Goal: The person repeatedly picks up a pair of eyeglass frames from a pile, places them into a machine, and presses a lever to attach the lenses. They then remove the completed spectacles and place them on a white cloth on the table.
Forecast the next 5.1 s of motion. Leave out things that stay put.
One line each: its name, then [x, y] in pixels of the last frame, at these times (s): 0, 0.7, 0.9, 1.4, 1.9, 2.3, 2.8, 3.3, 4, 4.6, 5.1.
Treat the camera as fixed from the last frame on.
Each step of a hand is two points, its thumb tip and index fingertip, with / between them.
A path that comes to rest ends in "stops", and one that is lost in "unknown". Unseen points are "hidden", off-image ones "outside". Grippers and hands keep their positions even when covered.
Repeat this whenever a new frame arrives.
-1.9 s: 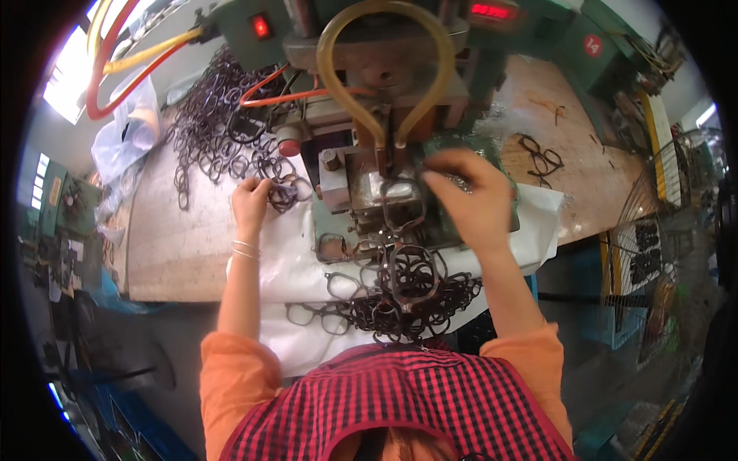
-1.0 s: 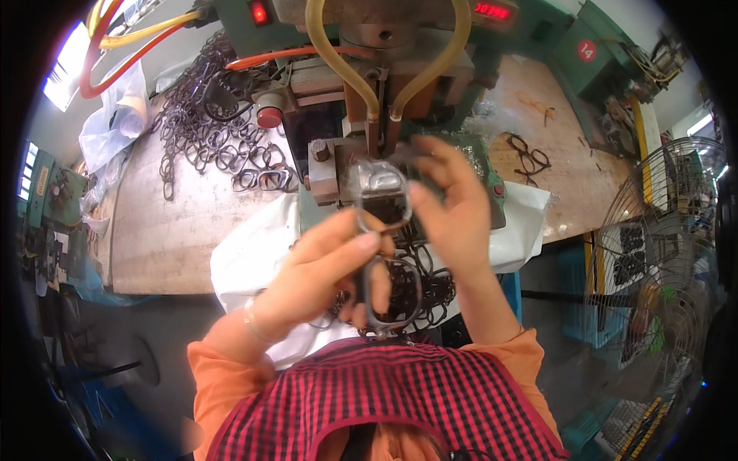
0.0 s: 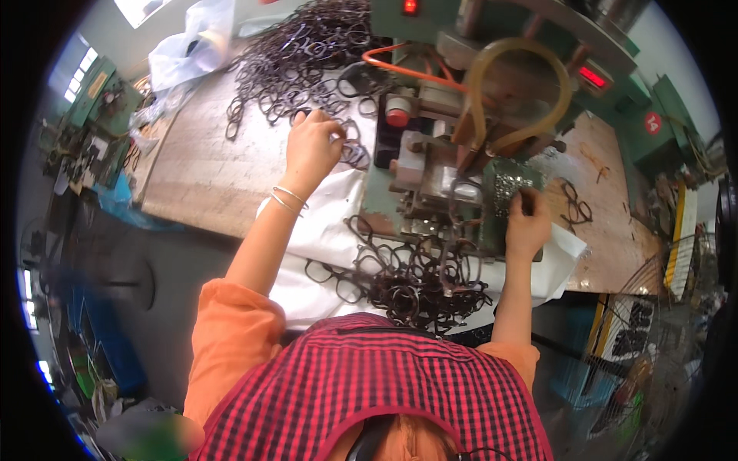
dark eyeglass frame: [344, 144] [340, 139] [342, 146] [389, 182] [466, 239] [463, 236] [463, 236] [463, 236] hidden hidden hidden
dark eyeglass frame: hidden hidden hidden hidden hidden [339, 146] [321, 147] [341, 142] [454, 233] [459, 241] [459, 241]
left hand: [338, 138]/[337, 137] [333, 127]/[329, 132] [329, 143]/[329, 141] [404, 186]/[407, 176] [451, 237]/[453, 242] [403, 252]/[411, 243] [323, 141]/[317, 145] [332, 135]/[330, 136] [446, 234]/[448, 235] [407, 254]/[416, 247] [334, 157]/[339, 151]
right hand: [518, 196]/[522, 193] [485, 187]/[496, 167] [473, 178]/[496, 153] [479, 202]/[494, 167] [525, 225]/[531, 214] [510, 227]/[515, 224] [520, 223]/[523, 216] [481, 186]/[489, 169] [524, 199]/[535, 172] [504, 227]/[509, 226] [529, 232]/[532, 226]

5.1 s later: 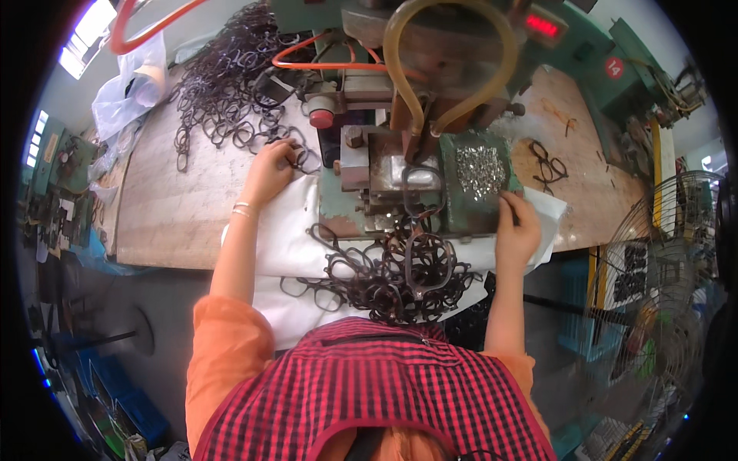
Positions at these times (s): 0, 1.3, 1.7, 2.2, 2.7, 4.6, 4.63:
dark eyeglass frame: [292, 152] [417, 232] [426, 230] [426, 230] [426, 230] hidden hidden
dark eyeglass frame: hidden hidden hidden hidden [262, 146] [424, 232] [424, 232]
dark eyeglass frame: hidden [301, 153] [301, 153] [301, 153] [301, 153] [276, 142] [277, 139]
left hand: [287, 164]/[291, 157] [403, 235]/[414, 234] [413, 241]/[423, 238] [252, 122]/[264, 116] [266, 136]/[265, 136] [272, 128]/[271, 130] [266, 128]/[265, 128]
right hand: [504, 204]/[506, 197] [481, 168]/[494, 141] [483, 202]/[487, 199] [491, 183]/[493, 176] [467, 190]/[471, 178] [510, 229]/[513, 222] [508, 231]/[510, 224]

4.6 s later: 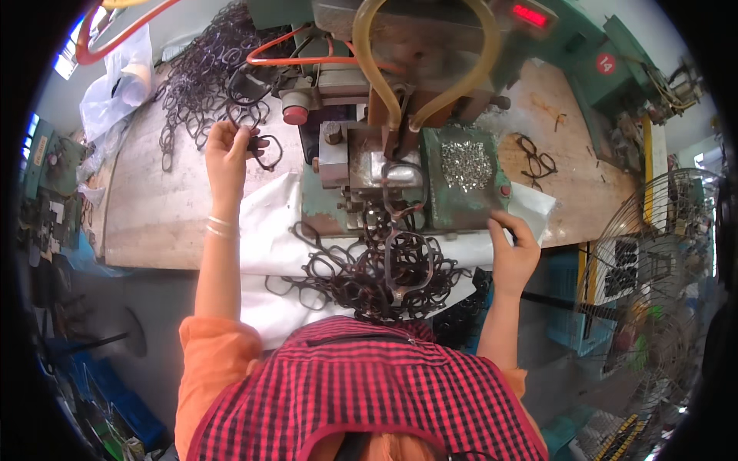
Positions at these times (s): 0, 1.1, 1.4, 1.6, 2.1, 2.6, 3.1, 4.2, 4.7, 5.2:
dark eyeglass frame: [256, 137] [406, 224] [409, 224] [403, 226] [403, 226] [403, 226] hidden hidden hidden hidden
dark eyeglass frame: hidden hidden hidden hidden [249, 145] [259, 141] [270, 81] [404, 225] stops
dark eyeglass frame: hidden hidden hidden hidden hidden hidden hidden [253, 155] [264, 137] [236, 143]
left hand: [244, 127]/[244, 127] [396, 225]/[401, 231] [387, 252]/[391, 250] [238, 154]/[234, 140] [255, 140]/[247, 141] [254, 146]/[252, 144] [264, 96]/[248, 85] [199, 182]/[189, 165] [268, 134]/[260, 134] [237, 149]/[235, 140]
right hand: [492, 225]/[495, 217] [485, 187]/[493, 173] [470, 191]/[473, 189] [478, 191]/[481, 188] [471, 189]/[475, 190] [415, 155]/[424, 133] [396, 152]/[417, 108] [480, 188]/[482, 183] [498, 223]/[501, 216] [406, 154]/[425, 125]

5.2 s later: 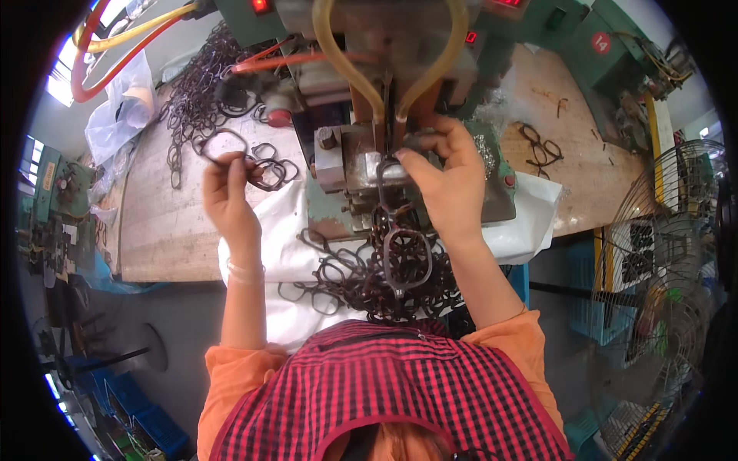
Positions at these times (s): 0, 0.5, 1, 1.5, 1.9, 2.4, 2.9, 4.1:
dark eyeglass frame: [239, 158] [395, 227] [403, 226] [403, 226] [403, 226] hidden hidden hidden
dark eyeglass frame: hidden [252, 172] [252, 172] [253, 177] [245, 147] [246, 104] [405, 224] [407, 225]
dark eyeglass frame: hidden [271, 164] [271, 164] [271, 164] [271, 164] [271, 164] [271, 164] [256, 147]
left hand: [240, 164]/[237, 156] [374, 232]/[370, 233] [326, 261]/[331, 253] [254, 191]/[258, 182] [247, 141]/[244, 140] [248, 123]/[240, 103] [390, 231]/[397, 232] [241, 142]/[243, 140]
right hand: [402, 154]/[419, 124] [484, 159]/[504, 132] [466, 172]/[471, 167] [487, 194]/[490, 185] [445, 173]/[447, 154] [386, 153]/[405, 113] [472, 191]/[482, 175] [474, 176]/[471, 166]

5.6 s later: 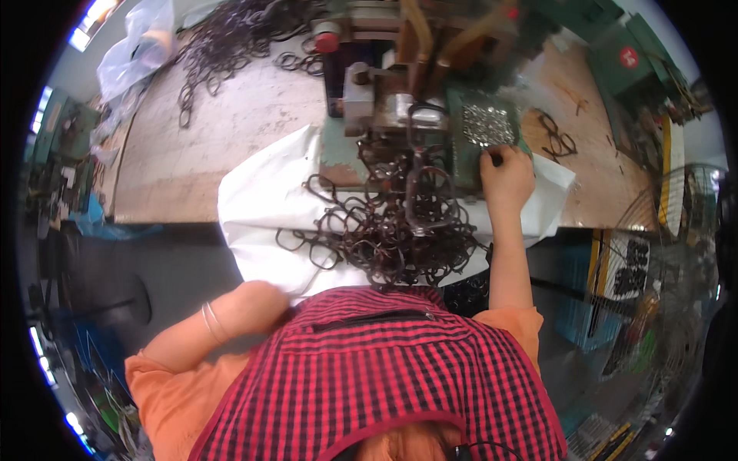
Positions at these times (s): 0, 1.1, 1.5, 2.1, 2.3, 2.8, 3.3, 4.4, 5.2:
dark eyeglass frame: hidden hidden [281, 77] [424, 168] [435, 170] [430, 171] [430, 171] hidden hidden
dark eyeglass frame: hidden hidden hidden [299, 65] [299, 65] [299, 79] [280, 81] [332, 25] [316, 30]
left hand: [283, 321]/[277, 318] [283, 96]/[292, 76] [279, 81]/[282, 71] [415, 150]/[430, 164] [427, 156]/[441, 170] [286, 57]/[276, 63] [279, 74]/[280, 78] [325, 35]/[310, 19] [307, 29]/[298, 15]
right hand: [489, 155]/[494, 155] [436, 103]/[452, 76] [428, 108]/[448, 80] [502, 136]/[508, 136] [508, 135]/[511, 132] [485, 131]/[491, 125] [493, 162]/[500, 145] [420, 100]/[454, 79] [435, 105]/[438, 96]

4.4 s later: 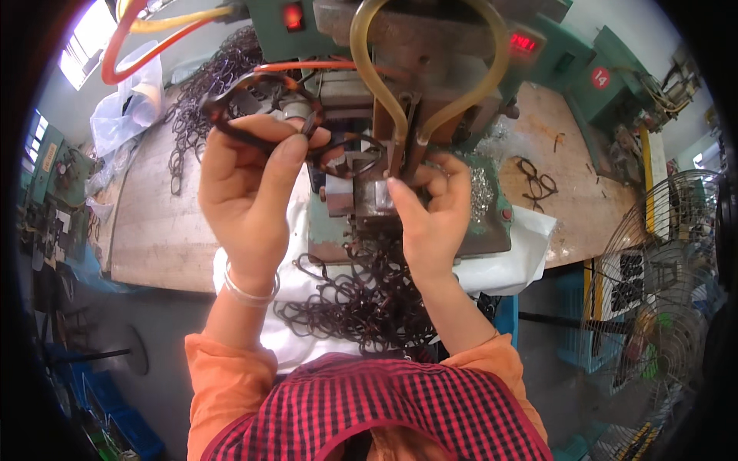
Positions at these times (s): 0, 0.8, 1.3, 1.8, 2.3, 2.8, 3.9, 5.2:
dark eyeglass frame: [302, 124] [288, 127] [295, 122] [301, 113] [267, 167] [286, 133] [439, 252] hidden
dark eyeglass frame: hidden hidden hidden hidden hidden hidden [295, 122] [309, 132]
left hand: [295, 145]/[279, 129] [277, 140]/[268, 124] [290, 132]/[281, 114] [299, 132]/[283, 114] [253, 179]/[249, 154] [279, 141]/[269, 127] [288, 119]/[291, 115] [329, 117]/[329, 98]
right hand: [393, 185]/[425, 156] [408, 187]/[411, 177] [402, 193]/[432, 157] [401, 190]/[435, 158] [408, 188]/[417, 172] [406, 188]/[435, 170] [477, 195]/[481, 190] [396, 186]/[417, 154]

